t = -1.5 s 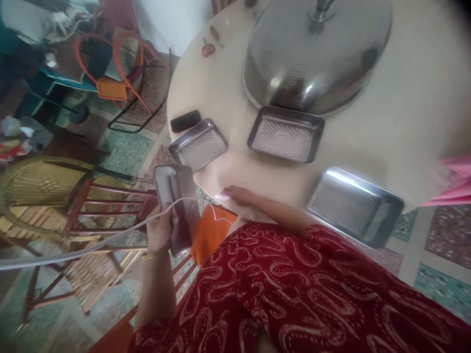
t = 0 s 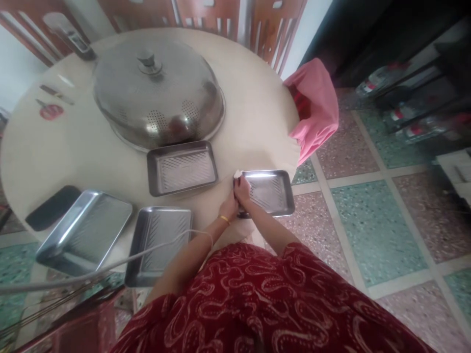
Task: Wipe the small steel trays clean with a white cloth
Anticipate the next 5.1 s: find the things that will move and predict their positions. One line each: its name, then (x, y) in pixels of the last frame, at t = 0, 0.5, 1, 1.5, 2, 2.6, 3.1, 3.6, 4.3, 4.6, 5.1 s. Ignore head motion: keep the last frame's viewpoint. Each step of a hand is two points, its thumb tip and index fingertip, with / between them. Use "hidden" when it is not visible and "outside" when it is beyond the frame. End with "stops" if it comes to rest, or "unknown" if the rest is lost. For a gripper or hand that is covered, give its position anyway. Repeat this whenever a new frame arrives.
small white cloth: (238, 176) (237, 202) (279, 205) (246, 162) (281, 201) (248, 174) (272, 187) (253, 204) (268, 171) (272, 193) (259, 175)
left hand: (237, 200)/(232, 190) (232, 190)/(231, 185) unknown
right hand: (238, 179)/(237, 180) (237, 208)/(237, 208) (285, 207)/(286, 209) (252, 175)/(249, 175) (289, 203)/(288, 205) (258, 182)/(251, 176) (276, 188)/(273, 190) (261, 205)/(259, 208) (275, 176)/(274, 175) (276, 203)/(274, 201) (259, 178)/(256, 168)

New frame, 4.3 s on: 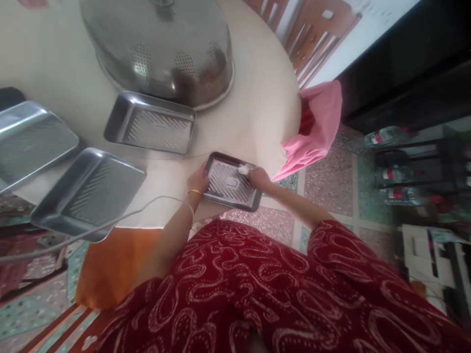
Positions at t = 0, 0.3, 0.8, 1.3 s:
small white cloth: (244, 170) (239, 193) (234, 169) (207, 179)
right hand: (249, 176)/(249, 176) (239, 203)/(238, 200) (233, 172)/(235, 162) (211, 183)/(206, 181)

